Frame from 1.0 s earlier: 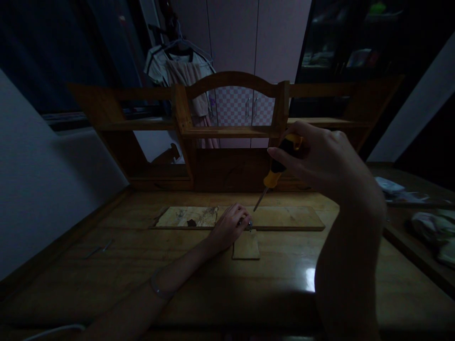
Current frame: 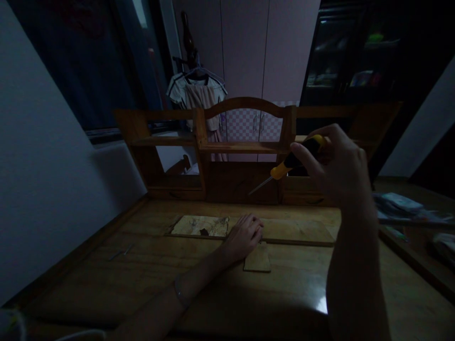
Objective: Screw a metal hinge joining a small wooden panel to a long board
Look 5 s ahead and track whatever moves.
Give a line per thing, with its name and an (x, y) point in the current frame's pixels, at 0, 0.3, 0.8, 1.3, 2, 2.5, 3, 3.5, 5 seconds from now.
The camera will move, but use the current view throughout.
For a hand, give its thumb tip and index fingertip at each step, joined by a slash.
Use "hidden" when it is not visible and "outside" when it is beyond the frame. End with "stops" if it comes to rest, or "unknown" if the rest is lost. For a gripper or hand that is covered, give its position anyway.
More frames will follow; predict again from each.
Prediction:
yellow and black screwdriver: (284, 168) (288, 162) (300, 250) (288, 251) (282, 251) (276, 246) (281, 240) (280, 234) (277, 234)
small wooden panel: (257, 258) (257, 258) (257, 258) (257, 258) (248, 260) (244, 258) (252, 260) stops
left hand: (261, 230)/(264, 230) (249, 230)/(254, 223) (246, 239)/(254, 233) (244, 241)/(253, 234) (249, 243)/(253, 233) (248, 240)/(253, 233) (250, 244)/(253, 232) (246, 277)/(256, 230) unknown
right hand: (300, 145)/(307, 138) (305, 166)/(306, 170) (288, 252)/(292, 262) (275, 249)/(272, 251) (270, 251)/(269, 252) (260, 250)/(264, 247) (267, 250)/(269, 243) (268, 242)/(271, 234) (266, 245)/(268, 234)

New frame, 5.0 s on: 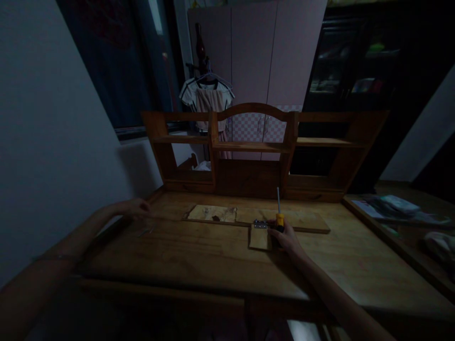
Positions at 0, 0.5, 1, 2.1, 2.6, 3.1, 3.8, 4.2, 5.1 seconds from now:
yellow and black screwdriver: (280, 221) (280, 221) (281, 221) hidden hidden hidden (293, 184) (277, 183) (264, 191)
small metal screw: hidden hidden (251, 208) (257, 223) (257, 224) (257, 224) hidden hidden (257, 210)

